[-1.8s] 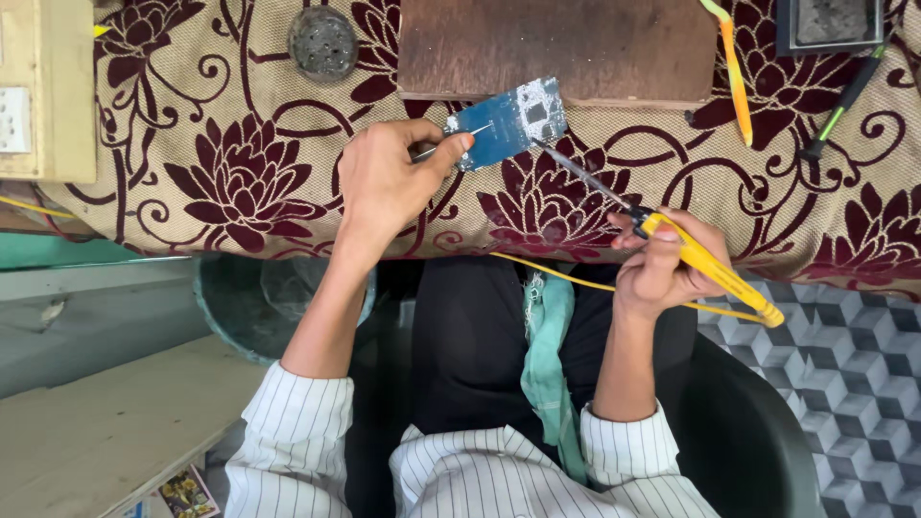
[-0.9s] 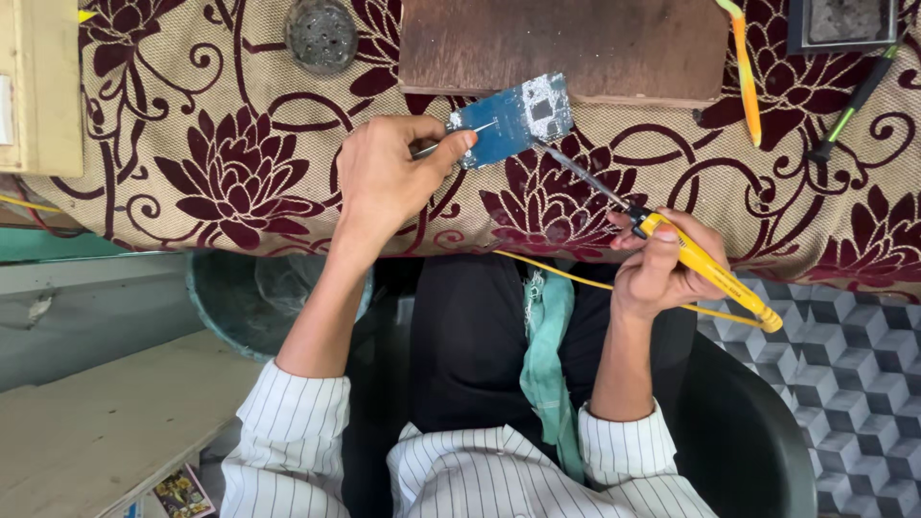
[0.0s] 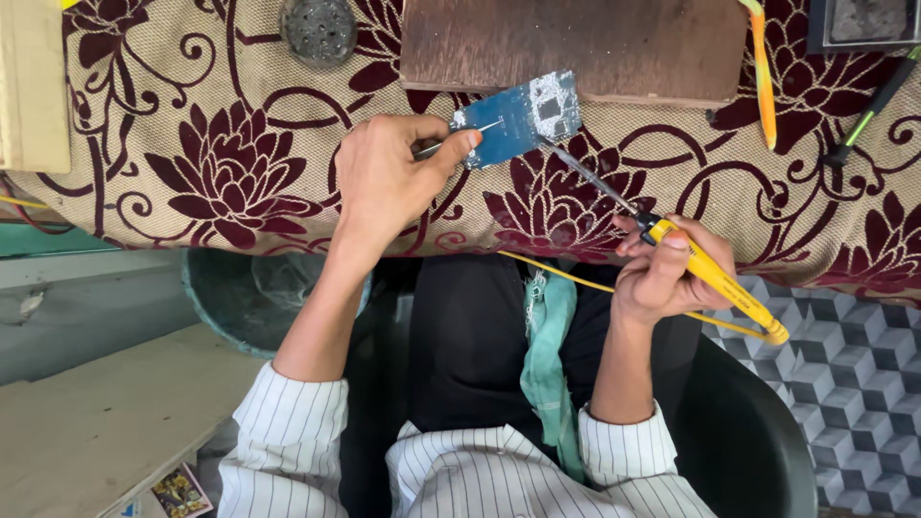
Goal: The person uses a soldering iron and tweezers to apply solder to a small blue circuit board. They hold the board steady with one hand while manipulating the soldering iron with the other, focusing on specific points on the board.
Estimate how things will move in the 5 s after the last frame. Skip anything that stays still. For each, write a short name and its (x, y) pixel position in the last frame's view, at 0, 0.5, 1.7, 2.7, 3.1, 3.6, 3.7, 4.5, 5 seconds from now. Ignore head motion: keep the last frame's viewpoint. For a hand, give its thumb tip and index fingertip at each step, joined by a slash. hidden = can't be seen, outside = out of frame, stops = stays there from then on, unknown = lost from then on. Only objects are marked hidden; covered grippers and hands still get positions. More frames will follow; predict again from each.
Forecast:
yellow soldering iron: (669, 239) (670, 236) (668, 233) (669, 224) (678, 201) (681, 178) (678, 184) (676, 183) (683, 178)
left hand: (475, 138)/(448, 149) (478, 136)/(452, 145) (472, 133)/(446, 140) (473, 129)/(449, 137) (478, 125)/(454, 123) (479, 129)/(459, 136) stops
right hand: (681, 235)/(679, 225) (679, 233)/(681, 221) (685, 233)/(679, 222) (678, 221)/(676, 212) (697, 199)/(689, 188) (699, 176)/(694, 170) (696, 183)/(690, 180) (687, 184)/(685, 176) (703, 179)/(692, 171)

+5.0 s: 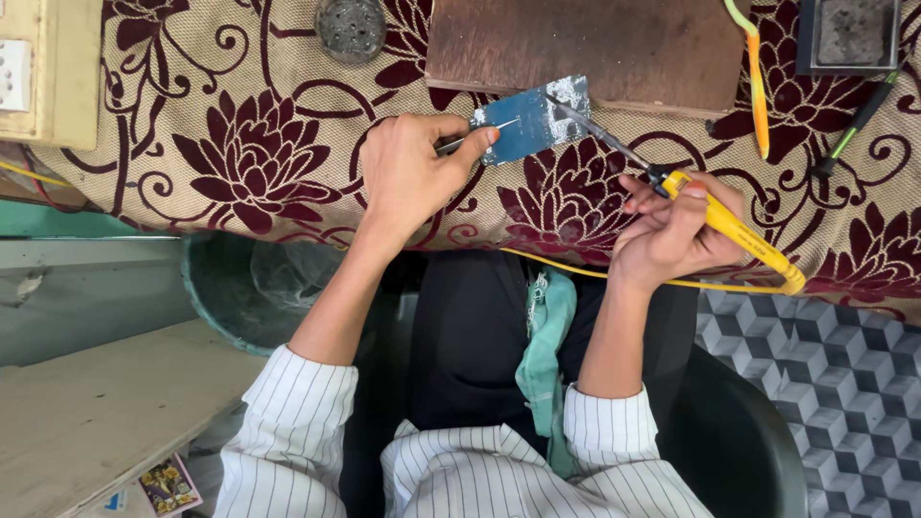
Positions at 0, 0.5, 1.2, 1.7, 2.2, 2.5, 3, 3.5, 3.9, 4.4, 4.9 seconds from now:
small blue circuit board: (532, 121) (533, 121) (531, 125) (536, 122) (537, 124) (537, 124) (539, 123) (534, 136) stops
yellow soldering iron: (681, 189) (687, 187) (689, 176) (694, 188) (694, 191) (698, 193) (696, 191) (749, 171) (724, 190) (708, 199) (717, 210)
right hand: (700, 190)/(689, 182) (709, 188)/(697, 180) (705, 177)/(695, 172) (713, 190)/(698, 189) (714, 191)/(699, 191) (720, 193)/(708, 193) (719, 192)/(706, 190) (805, 190)/(752, 187) (760, 192)/(735, 181) (734, 197)/(719, 198) (743, 211)/(727, 207)

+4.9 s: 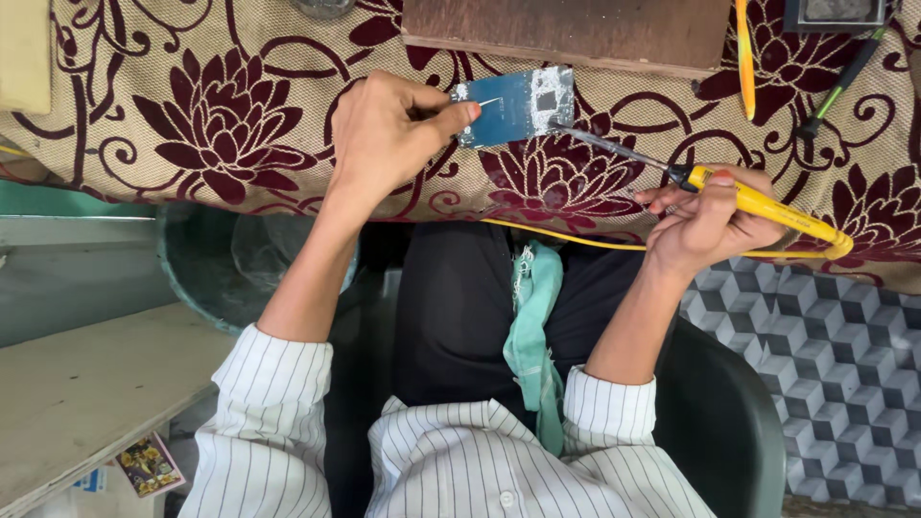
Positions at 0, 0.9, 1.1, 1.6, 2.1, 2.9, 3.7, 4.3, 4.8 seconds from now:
right hand: (728, 180)/(712, 177) (722, 181)/(711, 178) (723, 183)/(712, 181) (721, 183)/(718, 185) (719, 187)/(719, 186) (726, 191)/(721, 189) (717, 186)/(730, 192) (725, 182)/(720, 182) (725, 185)/(723, 180)

